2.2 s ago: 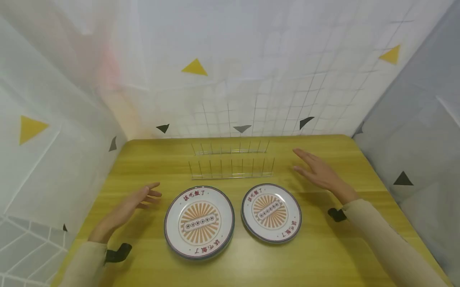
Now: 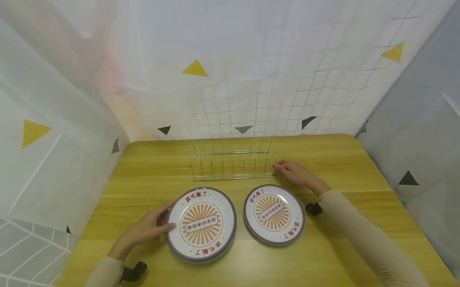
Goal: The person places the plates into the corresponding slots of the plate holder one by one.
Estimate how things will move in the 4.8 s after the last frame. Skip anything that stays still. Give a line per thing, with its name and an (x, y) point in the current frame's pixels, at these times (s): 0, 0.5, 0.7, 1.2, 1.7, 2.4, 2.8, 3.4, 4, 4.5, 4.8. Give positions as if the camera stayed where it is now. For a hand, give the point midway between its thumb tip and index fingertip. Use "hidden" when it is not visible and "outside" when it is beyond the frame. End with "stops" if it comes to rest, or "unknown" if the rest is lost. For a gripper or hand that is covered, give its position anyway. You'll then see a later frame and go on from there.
white plate with orange sunburst: (201, 222) (194, 223) (190, 222) (186, 221) (185, 221) (169, 200) (170, 162) (183, 151) (194, 152) stops
left hand: (180, 213) (175, 211) (170, 208) (166, 206) (164, 203) (150, 177) (151, 140) (173, 127) (189, 130) (192, 133) (194, 131)

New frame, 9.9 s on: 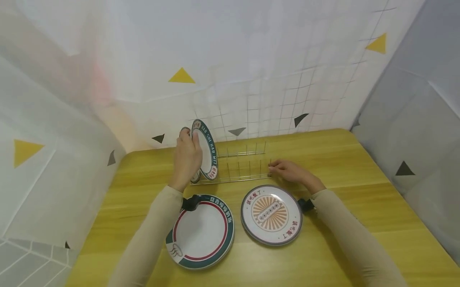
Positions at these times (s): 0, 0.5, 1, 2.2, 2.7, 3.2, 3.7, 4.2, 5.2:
teal-rimmed plate with red ring: (201, 231) (201, 231) (201, 231) (201, 231) (201, 231) (201, 231) (201, 231) (198, 230) (184, 224)
left hand: (197, 132) (202, 133) (205, 137) (210, 143) (212, 146) (206, 175) (181, 213) (184, 220) (168, 207)

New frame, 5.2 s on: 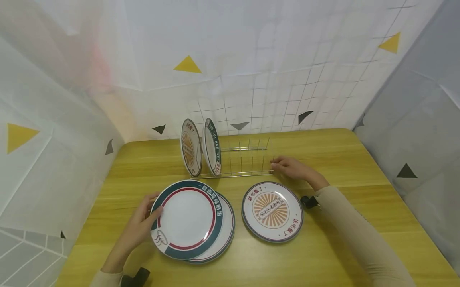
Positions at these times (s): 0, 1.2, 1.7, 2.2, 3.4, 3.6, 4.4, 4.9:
teal-rimmed plate with red ring: (186, 219) (179, 147) (173, 134) (195, 136) (204, 138) (204, 138) (200, 141) (201, 141)
left hand: (168, 201) (162, 131) (153, 119) (189, 117) (203, 131) (204, 133) (196, 136) (197, 137)

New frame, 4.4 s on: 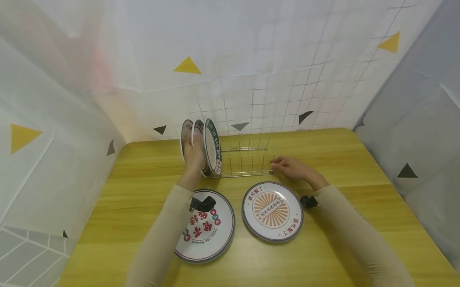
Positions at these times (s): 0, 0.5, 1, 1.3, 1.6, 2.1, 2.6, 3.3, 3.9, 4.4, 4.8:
white plate with large red characters: (203, 226) (203, 226) (203, 226) (203, 226) (203, 226) (201, 224) (194, 225) (176, 225) (192, 188) (204, 151) (213, 145)
left hand: (196, 136) (197, 138) (200, 140) (190, 160) (173, 191) (177, 212) (167, 212) (148, 204) (163, 174) (184, 143) (195, 138)

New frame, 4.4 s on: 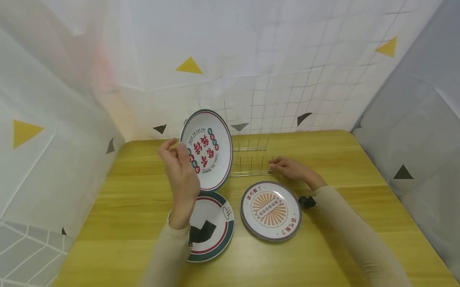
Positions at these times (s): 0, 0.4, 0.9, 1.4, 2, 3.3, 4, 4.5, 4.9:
white plate with large red characters: (206, 150) (214, 145) (220, 144) (230, 143) (233, 143) stops
teal-rimmed plate with red ring: (205, 225) (205, 225) (205, 225) (205, 225) (205, 225) (205, 225) (205, 225) (202, 222) (195, 223)
left hand: (186, 142) (196, 137) (207, 134) (222, 132) (230, 135) (224, 145) (164, 188) (179, 218) (172, 215)

